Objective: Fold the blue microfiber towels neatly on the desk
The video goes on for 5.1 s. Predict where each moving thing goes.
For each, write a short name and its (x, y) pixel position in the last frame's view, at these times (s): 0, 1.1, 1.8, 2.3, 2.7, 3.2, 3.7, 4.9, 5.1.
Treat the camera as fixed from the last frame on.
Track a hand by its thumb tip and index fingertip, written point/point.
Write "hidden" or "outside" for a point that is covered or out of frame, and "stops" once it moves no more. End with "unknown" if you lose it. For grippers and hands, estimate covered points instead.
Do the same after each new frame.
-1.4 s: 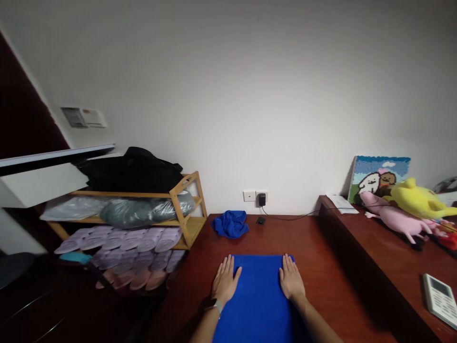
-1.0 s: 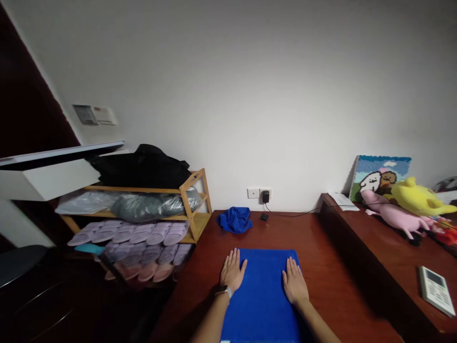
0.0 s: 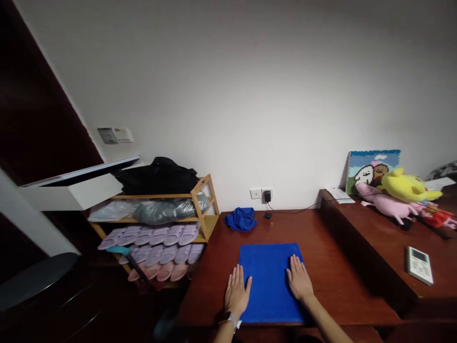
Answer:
blue microfiber towel: (271, 280) (271, 280) (274, 279) (305, 240) (305, 228) stops
blue microfiber towel: (241, 219) (241, 219) (241, 219) (241, 219) (241, 219) (240, 221) (248, 280) (287, 295) (297, 312)
left hand: (250, 278)/(240, 267) (237, 303)/(233, 286) (212, 282)/(211, 274) (213, 283)/(211, 275) (212, 284)/(211, 276) (212, 284)/(211, 276) (211, 283)/(212, 275) (291, 332)/(295, 302) (281, 314)/(290, 305)
right hand: (288, 270)/(292, 259) (290, 287)/(295, 272) (259, 288)/(265, 271) (295, 245)/(298, 236) (301, 232)/(302, 226) (245, 236)/(245, 230) (276, 287)/(272, 292) unknown

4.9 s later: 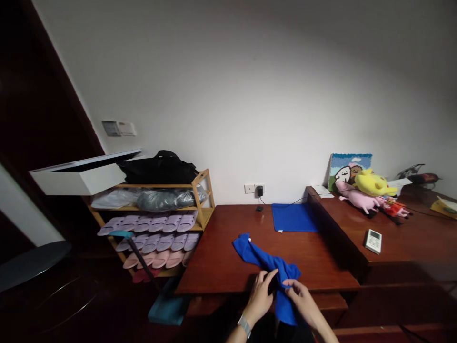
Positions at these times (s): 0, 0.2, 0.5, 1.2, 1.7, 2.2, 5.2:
blue microfiber towel: (271, 267) (279, 278) (297, 294) (291, 289) (290, 302) (263, 272) (260, 289)
left hand: (273, 292)/(278, 271) (266, 279)/(273, 272) (243, 277)/(251, 273) (218, 270)/(215, 274) (271, 254)/(275, 251) (252, 233)/(251, 227) (185, 232)/(178, 244)

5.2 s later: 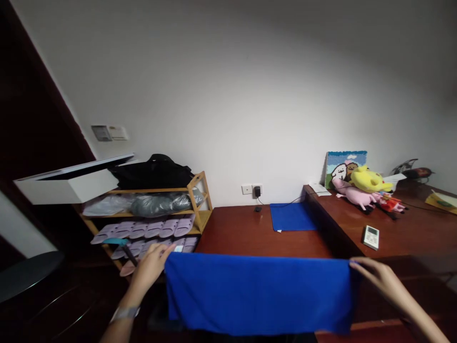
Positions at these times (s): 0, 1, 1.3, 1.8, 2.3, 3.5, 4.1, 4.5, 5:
blue microfiber towel: (260, 292) (260, 259) (259, 265) stops
left hand: (181, 237)/(174, 250) (196, 284)/(196, 285) (190, 295)/(193, 292) (218, 249)/(217, 242) (222, 247)/(219, 238) unknown
right hand: (351, 265)/(347, 263) (329, 280)/(324, 277) (332, 286)/(327, 281) (293, 240)/(292, 235) (299, 243)/(301, 234) (304, 242)/(307, 233) (268, 238)/(270, 231) (278, 242)/(279, 235) (308, 242)/(309, 234)

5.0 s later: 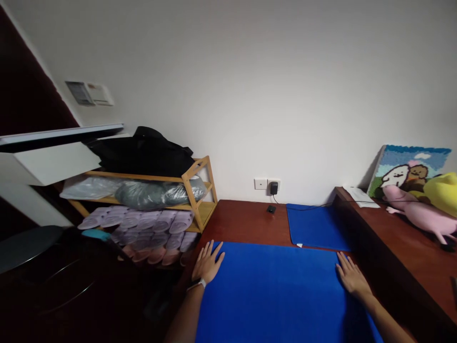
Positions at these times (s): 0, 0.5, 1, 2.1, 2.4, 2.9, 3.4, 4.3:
blue microfiber towel: (278, 291) (278, 291) (278, 291) (278, 291) (278, 291) (278, 291) (274, 288) (248, 303)
left hand: (223, 253)/(221, 242) (222, 254)/(220, 242) (221, 253)/(220, 241) (211, 287)/(213, 269) (211, 286)/(213, 268) (287, 301)/(289, 293) unknown
right hand: (338, 266)/(338, 254) (258, 256)/(260, 243) (331, 267)/(332, 254) (246, 293)/(252, 272) (326, 300)/(327, 282) (347, 263)/(342, 256) (345, 262)/(339, 256) (255, 235)/(249, 235)

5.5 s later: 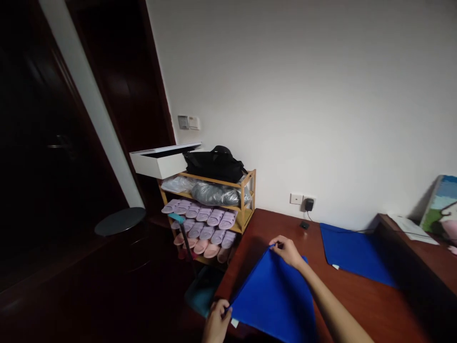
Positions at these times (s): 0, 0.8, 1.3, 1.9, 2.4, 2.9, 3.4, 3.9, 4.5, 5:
blue microfiber towel: (275, 297) outside (403, 327) (304, 298) (305, 300) (302, 294) stops
left hand: (231, 304)/(230, 307) (320, 299)/(308, 288) outside/(382, 340) (269, 305)/(264, 309) (263, 310)/(266, 313) (293, 303)/(291, 283) (291, 302)/(291, 283) (325, 288)/(325, 274) (289, 262)/(286, 250) (306, 265)/(305, 253)
right hand: (272, 246)/(269, 244) (444, 274)/(427, 262) (407, 246)/(400, 240) (325, 327)/(318, 308) (344, 341)/(340, 317) (343, 326)/(343, 308) (338, 299)/(340, 286) (331, 278)/(334, 267) (329, 276)/(333, 266) (327, 274)/(330, 264)

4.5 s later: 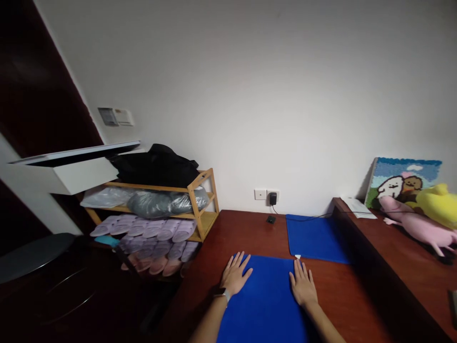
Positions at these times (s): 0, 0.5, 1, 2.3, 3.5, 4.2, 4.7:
left hand: (250, 268)/(249, 254) (267, 268)/(267, 254) (253, 266)/(251, 254) (238, 272)/(233, 259) (236, 298)/(229, 281) (245, 306)/(238, 285) (245, 305)/(238, 284)
right hand: (290, 273)/(295, 261) (288, 272)/(292, 259) (289, 271)/(293, 259) (289, 273)/(293, 260) (286, 306)/(291, 287) (286, 306)/(291, 288) (284, 313)/(289, 293)

